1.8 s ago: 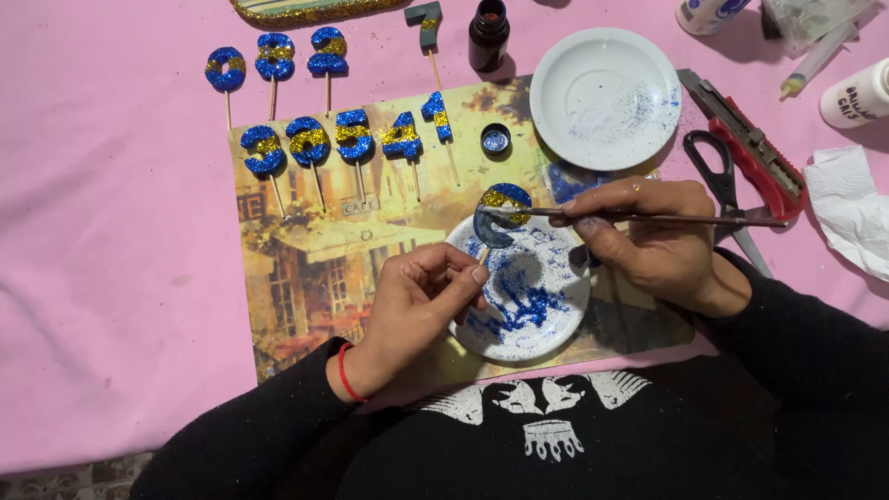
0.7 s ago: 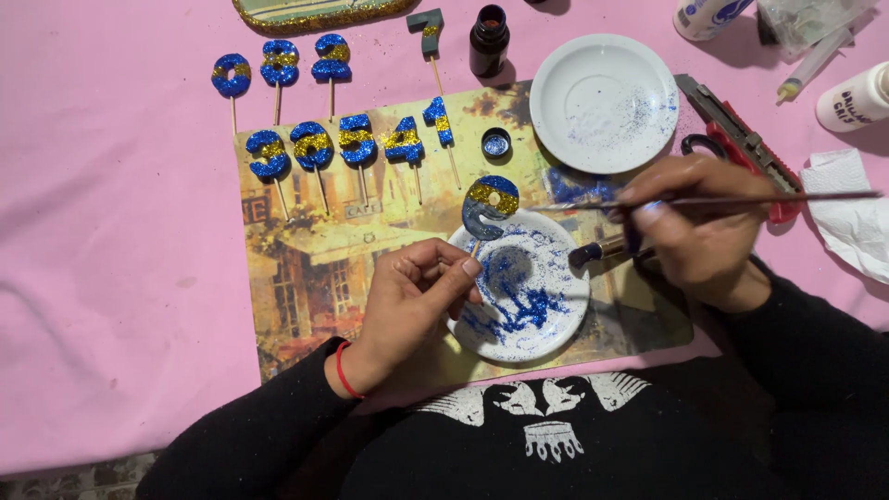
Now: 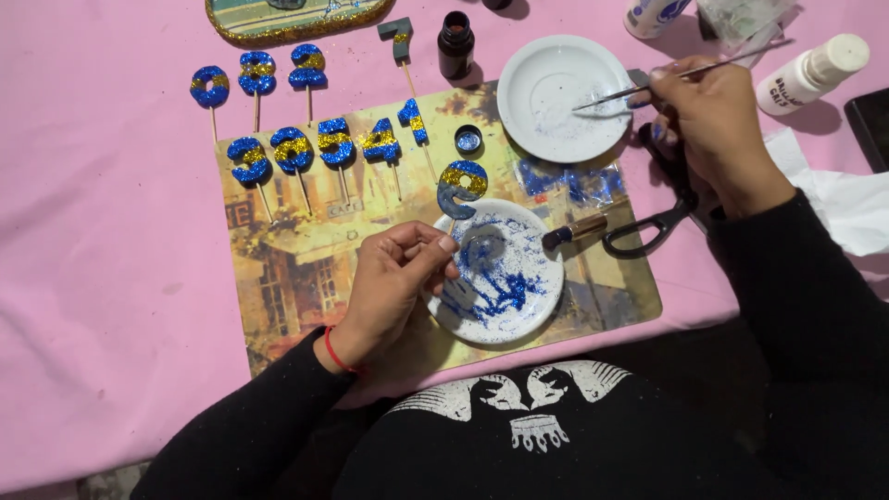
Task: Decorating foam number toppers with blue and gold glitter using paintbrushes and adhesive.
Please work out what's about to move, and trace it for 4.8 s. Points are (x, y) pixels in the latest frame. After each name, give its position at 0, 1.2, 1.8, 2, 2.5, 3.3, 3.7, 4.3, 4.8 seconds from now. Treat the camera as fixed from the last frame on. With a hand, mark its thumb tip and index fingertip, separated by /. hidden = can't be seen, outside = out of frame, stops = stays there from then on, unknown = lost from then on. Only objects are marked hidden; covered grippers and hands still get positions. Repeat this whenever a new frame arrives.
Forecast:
glittery foam number 9 topper on a stick: (461, 189) (449, 175) (453, 171) (457, 174) (461, 173) (467, 184) (470, 193) (474, 205) (467, 214)
long thin paintbrush: (683, 75) (586, 90) stops
left hand: (452, 243)/(456, 250) (444, 226)/(444, 232) (446, 224)/(448, 231) (449, 228)/(449, 233) (452, 226)/(451, 233) (453, 234)/(456, 240) (458, 242)/(461, 248) (465, 250)/(467, 256) (463, 254)/(467, 260)
right hand: (654, 70)/(655, 80) (502, 279)/(474, 255) (518, 307)/(507, 281) (494, 291)/(481, 272) (494, 294)/(475, 273) (468, 290)/(462, 267) (494, 304)/(490, 293) (476, 219)/(462, 225) (464, 199)/(456, 204)

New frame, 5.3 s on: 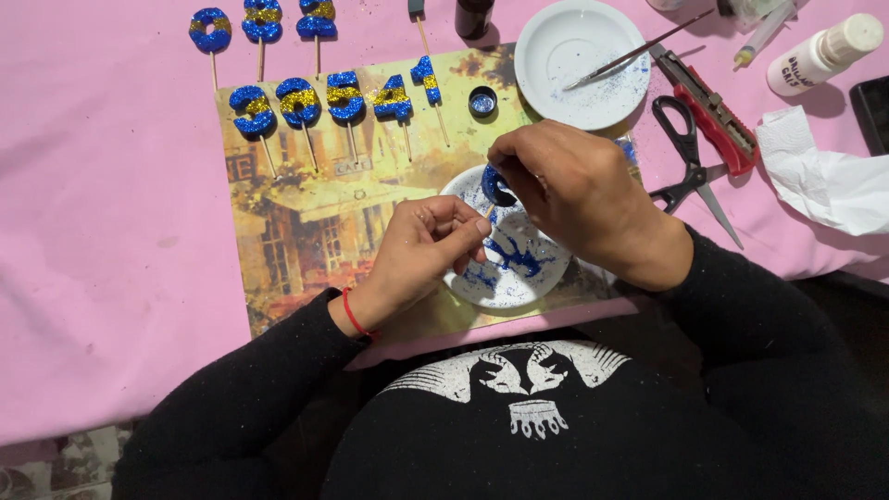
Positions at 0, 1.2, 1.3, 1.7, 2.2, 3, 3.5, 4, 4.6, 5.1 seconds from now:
glittery foam number 9 topper on a stick: (495, 183) (494, 173) (494, 172) (501, 166) (501, 165) (495, 167) (495, 168) (495, 167) (498, 167) (508, 165)
right hand: (501, 155)/(493, 162) (505, 160)/(503, 163) (506, 166)/(507, 165) (510, 271)/(490, 251) (520, 279)/(507, 278) (517, 167)/(506, 170) (522, 169)/(517, 168) (526, 170)/(520, 172) (537, 188)/(527, 183) (503, 259)/(497, 234)

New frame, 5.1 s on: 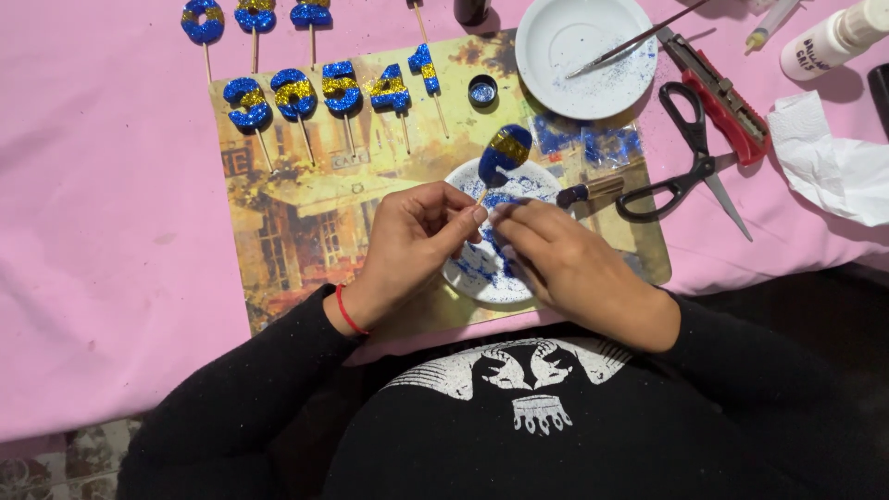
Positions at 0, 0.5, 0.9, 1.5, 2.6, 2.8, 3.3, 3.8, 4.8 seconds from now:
right hand: (500, 251)/(494, 225) (501, 256)/(490, 238) (501, 280)/(494, 272) (506, 176)/(490, 179) (502, 267)/(514, 242) (500, 234)/(514, 219) (526, 263)/(513, 244) (510, 243)/(498, 238) (515, 203)/(507, 191)

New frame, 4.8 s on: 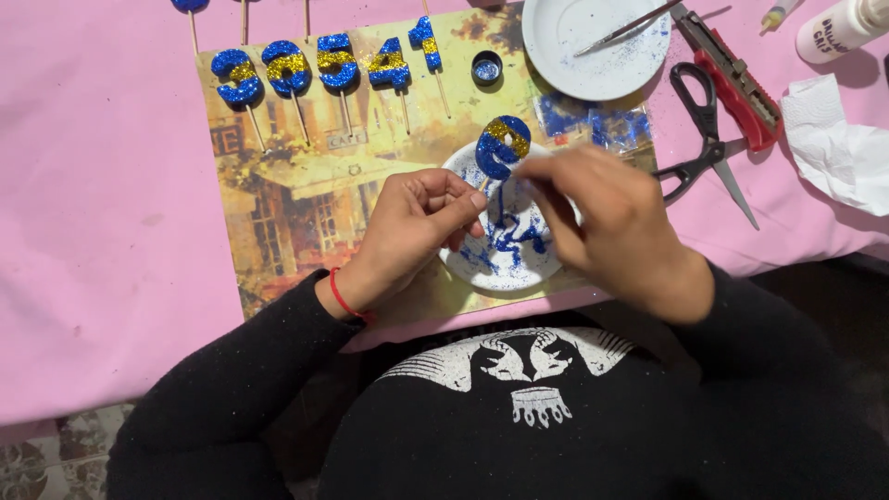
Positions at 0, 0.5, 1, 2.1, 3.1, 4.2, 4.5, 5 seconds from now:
glittery foam number 9 topper on a stick: (501, 146) (506, 148) (503, 150) (507, 155) (495, 159) (502, 172) (509, 167) (518, 168)
left hand: (486, 199)/(486, 206) (493, 210)/(484, 213) (489, 205)/(487, 213) (491, 210)/(490, 218) (492, 211)/(483, 227) (478, 222)/(472, 227) (481, 218)/(483, 226) (479, 226)/(487, 225)
right hand: (520, 191)/(513, 179) (516, 258)/(498, 239) (508, 267)/(497, 251) (522, 193)/(510, 208) (497, 157)/(510, 165) (518, 240)/(512, 233) (530, 241)/(523, 234) (528, 235)/(518, 228)

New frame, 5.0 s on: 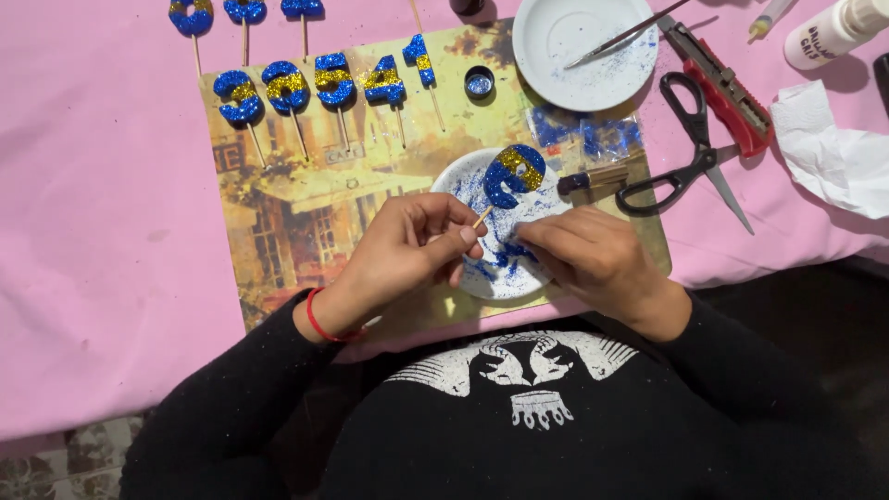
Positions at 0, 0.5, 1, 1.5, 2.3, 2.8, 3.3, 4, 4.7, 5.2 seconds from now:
glittery foam number 9 topper on a stick: (513, 175) (511, 172) (505, 178) (480, 165) (508, 179) (500, 175) (483, 169) (482, 167) (475, 175) (485, 183)
short thick gold-handled brush: (593, 178) (593, 178) (593, 178) (587, 170) (517, 225) (547, 219) (595, 191) (571, 180) (568, 183) (564, 214)
left hand: (474, 233)/(483, 231) (474, 230)/(481, 231) (464, 230)/(471, 228) (462, 233)/(469, 226) (488, 243)/(490, 254) (486, 242)/(494, 252) (475, 237)/(487, 247) (473, 241)/(478, 246) (470, 240)/(470, 256) (477, 249)/(481, 258)
right hand: (524, 240)/(514, 234) (551, 217)/(543, 172) (532, 241)/(517, 230) (597, 179)/(594, 160) (522, 241)/(518, 242) (548, 234)/(543, 228) (588, 206)/(614, 192) (575, 200)/(571, 169) (581, 200)/(572, 159) (559, 240)/(578, 221)

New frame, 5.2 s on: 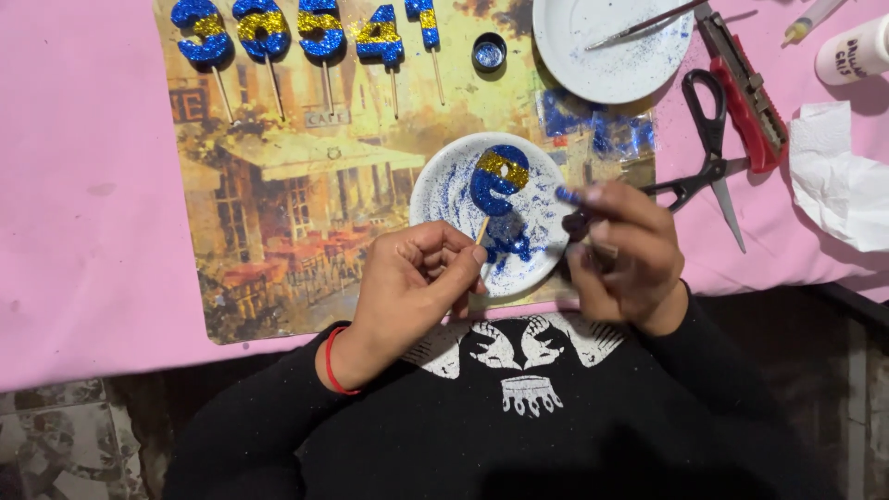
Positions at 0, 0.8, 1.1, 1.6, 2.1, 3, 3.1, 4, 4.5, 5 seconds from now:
glittery foam number 9 topper on a stick: (499, 179) (502, 183) (504, 185) (504, 186) (508, 184) outside outside outside outside outside
short thick gold-handled brush: (590, 233) (604, 204) (612, 200) (611, 203) (619, 216) (630, 234) (631, 240) (640, 238) (643, 240) (643, 248)
left hand: (482, 252)/(485, 262) (484, 257)/(490, 269) (487, 257)/(489, 270) (494, 259)/(489, 273) (491, 258)/(488, 271) (417, 10)/(422, 11) (432, 3)/(434, 6) outside outside outside
right hand: (569, 248)/(595, 234) (533, 281)/(548, 274) (562, 270)/(587, 268) (533, 277)/(542, 258) (571, 264)/(599, 265) (636, 250)/(659, 228) (636, 255)/(658, 234) (656, 248)/(670, 219) (656, 253)/(671, 222) (653, 263)/(668, 231)

